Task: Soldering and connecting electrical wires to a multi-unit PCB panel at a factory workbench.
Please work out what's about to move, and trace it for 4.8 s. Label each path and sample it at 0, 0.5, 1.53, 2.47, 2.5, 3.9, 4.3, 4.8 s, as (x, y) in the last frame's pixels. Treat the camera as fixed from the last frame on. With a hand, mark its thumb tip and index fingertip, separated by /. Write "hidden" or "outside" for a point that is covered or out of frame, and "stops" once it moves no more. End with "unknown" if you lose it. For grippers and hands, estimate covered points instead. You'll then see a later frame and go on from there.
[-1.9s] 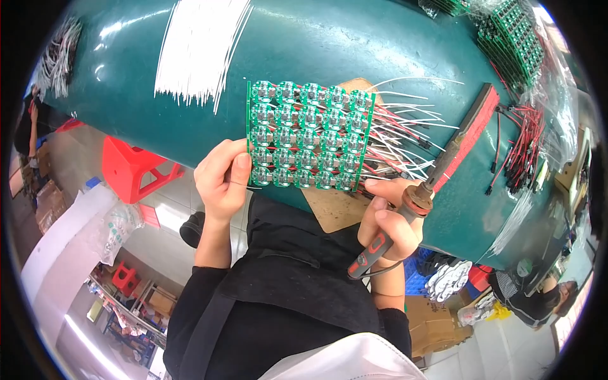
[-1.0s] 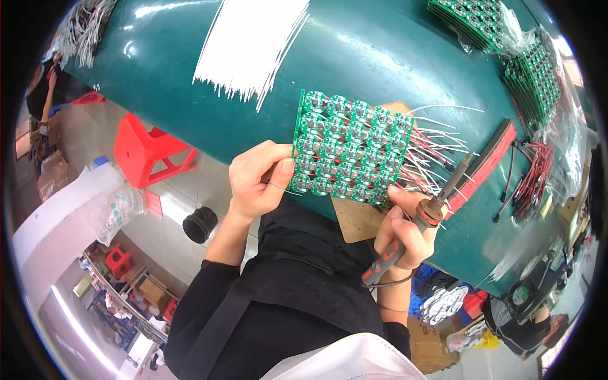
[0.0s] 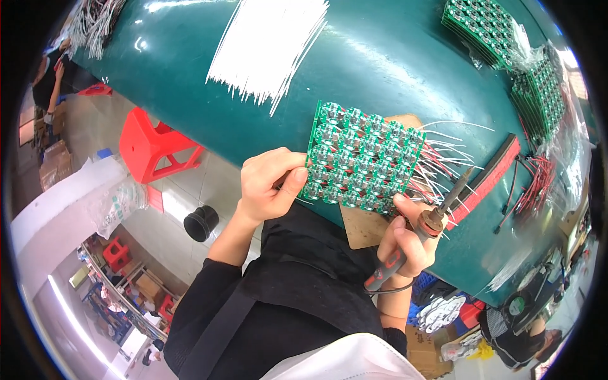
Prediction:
green PCB panel with attached wires: (363, 158) (359, 161) (362, 161) (362, 161) (363, 161) (365, 149) (361, 149) (272, 64)
grey and red soldering iron: (427, 227) (418, 229) (415, 220) (415, 217) (416, 217) (457, 217) (458, 218) (461, 209)
thin piece of solder wire: (304, 201) (298, 200) (302, 201) (305, 200) (304, 200) hidden hidden (214, 139)
left hand: (310, 168)/(307, 162) (303, 167)/(302, 160) (306, 170)/(304, 163) (309, 169)/(305, 165) (309, 169)/(306, 165) (314, 152)/(318, 134) (307, 147)/(314, 135) (196, 71)/(213, 60)
right hand: (402, 215)/(397, 230) (377, 232)/(381, 233) (396, 213)/(390, 228) (393, 211)/(389, 222) (394, 211)/(390, 221) (446, 222)/(451, 221) (439, 226)/(448, 224) (439, 205)/(448, 213)

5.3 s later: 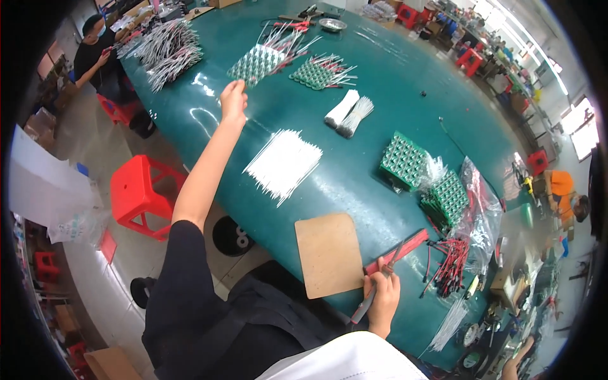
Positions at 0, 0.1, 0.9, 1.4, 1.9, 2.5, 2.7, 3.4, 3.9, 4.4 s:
green PCB panel with attached wires: (257, 65) (255, 85) (254, 95) stops
grey and red soldering iron: (382, 274) (392, 281) (462, 353) hidden hidden hidden hidden hidden (468, 348) (468, 348)
brown hardboard mat: (329, 255) (329, 255) (329, 255) (329, 255) (329, 255) (329, 255) (329, 255) (332, 197) (358, 118) (358, 118)
bare green PCB panel: (405, 159) (405, 159) (405, 159) (405, 159) (405, 159) (406, 154) (407, 156) (415, 234) (422, 278) (352, 274)
long red foam bar: (398, 252) (398, 252) (398, 252) (398, 252) (398, 252) (398, 252) (398, 252) (398, 252) (398, 252) (398, 215)
left hand: (239, 81)/(240, 82) (237, 96)/(236, 96) (177, 164)/(188, 157) (195, 184)/(194, 187) (198, 183)/(194, 184) (201, 184)/(200, 181) (232, 208)/(223, 190) (316, 198)/(337, 205) (375, 227)/(385, 206) (361, 208)/(378, 197)
right hand: (371, 278)/(377, 277) (373, 287)/(385, 283) (458, 353)/(460, 356) (468, 350)/(473, 344) (484, 325)/(488, 318) (407, 176)/(410, 158) (413, 175)/(412, 166) (418, 241)/(417, 229) (436, 275)/(436, 264) (370, 266)/(373, 254)

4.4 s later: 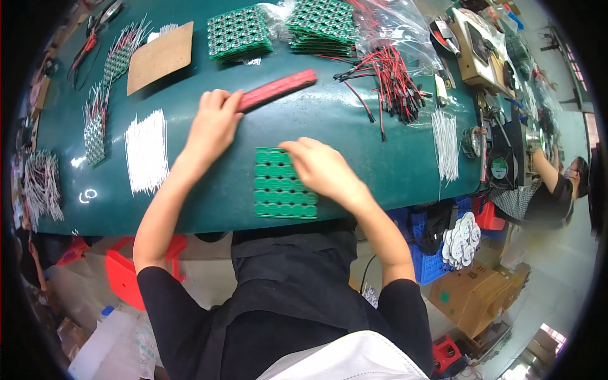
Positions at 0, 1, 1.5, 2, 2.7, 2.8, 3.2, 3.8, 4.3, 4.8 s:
bare green PCB panel: (286, 183) (263, 189) (261, 192) (264, 192) (261, 196) stops
long red foam bar: (274, 90) (244, 95) stops
clear plastic bag of wires: (394, 27) (394, 27) (368, 12) (372, 18) (386, 29) stops
bunch of red and black wires: (372, 13) (372, 13) outside (388, 28) (373, 85) (362, 94) stops
red-black wire with plug: hidden hidden hidden hidden hidden hidden hidden (273, 162) (217, 200) (209, 185)
left hand: (238, 117)/(242, 94) (286, 204)/(298, 176) (288, 205)/(298, 177) (290, 205)/(300, 178) (289, 204)/(301, 177) (288, 206)/(299, 180) (283, 213)/(296, 186) (283, 210)/(280, 182) (239, 195)/(236, 188) (229, 184)/(226, 180)
right hand: (295, 159)/(288, 147) (385, 54)/(389, 35) (346, 26)/(358, 11) (381, 26)/(387, 25) (365, 114)/(391, 91) (374, 129)/(397, 99) (383, 147)/(386, 134) (300, 173)/(307, 167) (269, 181)/(272, 177) (346, 146)/(351, 146)

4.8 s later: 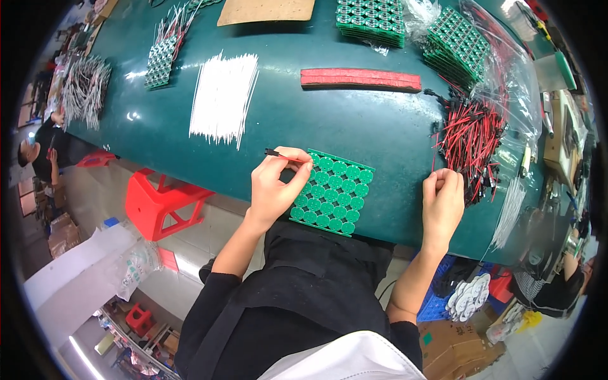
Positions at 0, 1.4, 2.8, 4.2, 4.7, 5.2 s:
red-black wire with plug: (286, 158) (300, 127) stops
red-black wire with plug: (434, 152) (362, 151) (313, 163) (317, 147) stops
red-black wire with plug: hidden hidden (433, 150) (301, 160) (309, 167) (319, 190)
red-black wire with plug: hidden hidden hidden (432, 108) (421, 135) (406, 165)
left hand: (307, 164)/(306, 159) (316, 150)/(300, 132) (324, 160)/(324, 156) (324, 169)/(326, 159) (329, 177)/(330, 165) (339, 205)/(338, 191)
right hand: (434, 175)/(438, 177) (361, 184)/(359, 175) (427, 157)/(436, 163) (385, 151)/(386, 135) (423, 149)/(425, 136) (350, 204)/(354, 195)

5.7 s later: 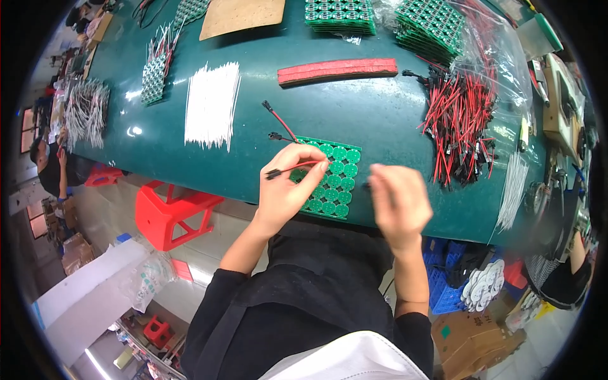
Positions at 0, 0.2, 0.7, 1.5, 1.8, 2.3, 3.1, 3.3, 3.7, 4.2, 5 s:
red-black wire with plug: (296, 166) (308, 163) (301, 164) (319, 132) (327, 121) stops
red-black wire with plug: (372, 182) (396, 170) (402, 165) (399, 176) (357, 217) (322, 165) (323, 159) (323, 157) (326, 150) (341, 123) (341, 123)
red-black wire with plug: hidden hidden hidden hidden hidden (436, 164) (429, 176) (418, 178) (402, 183) (364, 214) (326, 155)
left hand: (324, 167)/(321, 159) (324, 158)/(323, 152) (319, 157)/(319, 151) (328, 153)/(320, 145) (341, 192)/(352, 183) (335, 160)/(338, 153) (334, 158)/(331, 154) (335, 158)/(330, 157) (340, 156)/(332, 152) (345, 186)/(356, 183) (348, 166)/(342, 156)
right hand: (375, 176)/(379, 168) (391, 167)/(398, 160) (393, 167)/(397, 161) (389, 178)/(383, 186) (350, 198)/(345, 223) (430, 178)/(439, 176) (418, 188)/(417, 186) (409, 190)/(407, 189) (396, 193)/(392, 197) (362, 208)/(359, 220) (398, 184)/(403, 179)

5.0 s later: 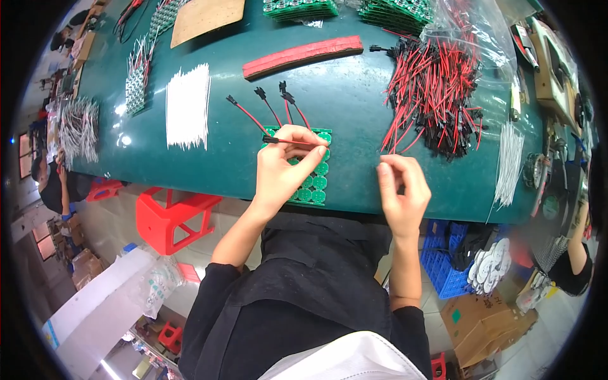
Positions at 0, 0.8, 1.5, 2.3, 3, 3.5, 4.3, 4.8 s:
red-black wire with plug: (293, 142) (299, 146) (305, 145) (324, 104) stops
small bunch of white wires: hidden hidden hidden hidden hidden (194, 104) (155, 106) (241, 131)
small bunch of thin grey wires: hidden hidden hidden (510, 169) (517, 172) (476, 161) (428, 172) (321, 130)
left hand: (322, 152)/(315, 142) (319, 146)/(315, 139) (322, 146)/(318, 140) (330, 146)/(321, 149) (177, 148)/(171, 149) (196, 105)/(189, 110) (169, 116)/(170, 107) (248, 139)/(242, 132)

